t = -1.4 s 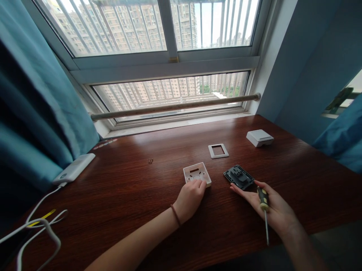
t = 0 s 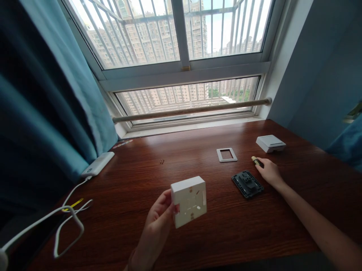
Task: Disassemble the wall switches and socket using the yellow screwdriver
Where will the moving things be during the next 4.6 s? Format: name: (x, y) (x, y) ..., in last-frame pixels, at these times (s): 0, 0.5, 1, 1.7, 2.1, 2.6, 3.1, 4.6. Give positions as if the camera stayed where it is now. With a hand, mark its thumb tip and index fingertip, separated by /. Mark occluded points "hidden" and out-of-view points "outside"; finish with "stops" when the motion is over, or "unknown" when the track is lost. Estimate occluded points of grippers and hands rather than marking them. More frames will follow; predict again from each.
white plastic mounting box: (189, 202) (204, 207) (210, 217) hidden hidden (134, 159) stops
dark socket module with white face: (247, 184) (247, 184) (247, 184) (247, 184) (247, 184) (247, 184) (247, 184) (213, 182)
yellow and black screwdriver: (257, 163) (265, 171) stops
left hand: (176, 202)/(179, 189) (190, 206)/(199, 201) (204, 262)/(192, 204) unknown
right hand: (257, 164)/(255, 160) (230, 205)/(225, 175) (222, 231)/(215, 192) (219, 216)/(218, 202) (217, 215)/(216, 203) (217, 215)/(214, 205) (229, 207)/(225, 200) (221, 166)/(214, 172)

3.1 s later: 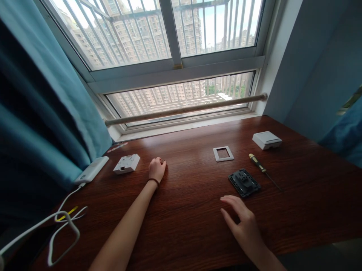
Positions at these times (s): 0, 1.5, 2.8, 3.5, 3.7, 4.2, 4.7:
dark socket module with white face: (244, 183) (209, 183) (204, 171) (202, 179) stops
left hand: (164, 160)/(163, 160) (204, 196)/(199, 173) (201, 182)/(200, 174) (191, 172)/(200, 176) (195, 176)/(197, 173) (198, 180)/(195, 173) (198, 181)/(196, 172)
right hand: (225, 208)/(221, 201) (216, 167)/(210, 173) (211, 178)/(218, 171) (210, 186)/(207, 168) (209, 189)/(208, 166) (212, 195)/(207, 167) (215, 185)/(210, 163)

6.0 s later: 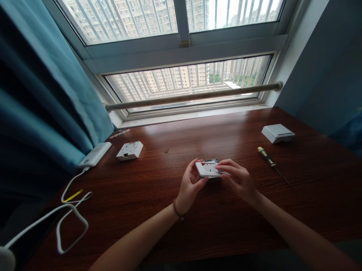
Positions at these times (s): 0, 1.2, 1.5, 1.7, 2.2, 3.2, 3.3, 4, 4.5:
dark socket module with white face: (212, 171) (211, 170) (211, 170) (210, 170) (210, 168) (210, 167) (210, 167) (211, 186) (211, 188)
white socket cover frame: (210, 169) (211, 170) (211, 170) (210, 170) (210, 168) (210, 167) (210, 167) (210, 186) (211, 188)
left hand: (207, 177)/(199, 160) (206, 186)/(203, 160) (207, 184)/(202, 160) (203, 171)/(198, 160) (208, 175)/(204, 167) (203, 169)/(201, 170) (203, 170)/(201, 170) (203, 170)/(200, 178) (205, 171)/(202, 180)
right hand: (223, 176)/(216, 169) (220, 183)/(217, 155) (219, 180)/(217, 154) (221, 165)/(221, 157) (217, 171)/(216, 165) (218, 170)/(216, 171) (218, 170)/(216, 171) (217, 171)/(218, 179) (216, 172)/(222, 180)

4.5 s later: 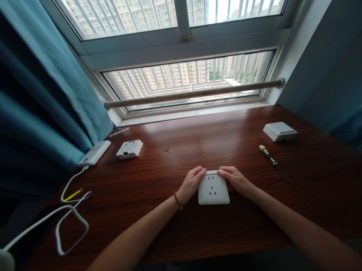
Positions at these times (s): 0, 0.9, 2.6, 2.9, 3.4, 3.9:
dark socket module with white face: (213, 187) (216, 167) hidden (151, 146) stops
white socket cover frame: (213, 187) (216, 167) hidden (151, 146) stops
yellow and black screwdriver: (274, 162) (274, 162) (274, 162) (274, 162) (272, 156) (270, 151)
left hand: (207, 170)/(203, 178) (207, 171)/(206, 170) unknown
right hand: (218, 171)/(224, 179) (222, 165)/(216, 161) (221, 166)/(219, 170) (219, 166)/(218, 170) (253, 151)/(254, 148) (267, 154)/(269, 150)

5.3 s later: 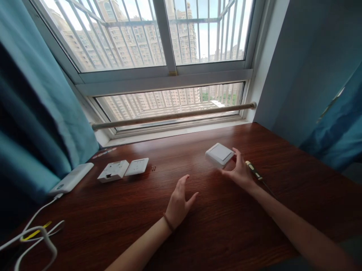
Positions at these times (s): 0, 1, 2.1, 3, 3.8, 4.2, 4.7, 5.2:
white wall switch with back box: (219, 157) (196, 184) (198, 186) hidden (198, 187) (198, 187) (198, 188) (198, 193)
white switch cover frame: (220, 154) (197, 182) (199, 183) (198, 181) (219, 162) (223, 162) stops
left hand: (194, 193)/(190, 177) (191, 201)/(189, 176) (192, 201)/(188, 175) unknown
right hand: (221, 170)/(233, 149) (216, 190)/(207, 184) (214, 186)/(208, 180) (214, 187)/(207, 177) (227, 168)/(225, 166) (230, 167)/(230, 167) (236, 163)/(233, 161) (247, 165)/(253, 164)

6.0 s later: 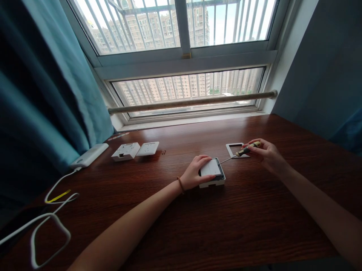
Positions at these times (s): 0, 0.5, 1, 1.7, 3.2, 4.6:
yellow and black screwdriver: (240, 153) (240, 159) (240, 159) (238, 168) (232, 169) (250, 150)
white wall switch with back box: (212, 172) (211, 172) (211, 172) (207, 178) (208, 171) (213, 174)
white switch rocker: (214, 166) (214, 167) (214, 168) (211, 173) (211, 166) (242, 149)
left hand: (215, 178)/(215, 160) (214, 179)/(214, 160) (214, 180)/(215, 159) (212, 186)/(215, 164) (211, 177)/(210, 158) (213, 182)/(210, 159)
right hand: (251, 147)/(251, 144) (246, 163)/(240, 159) (248, 160)/(240, 157) (243, 170)/(235, 166) (235, 169)/(233, 173) (248, 153)/(248, 150)

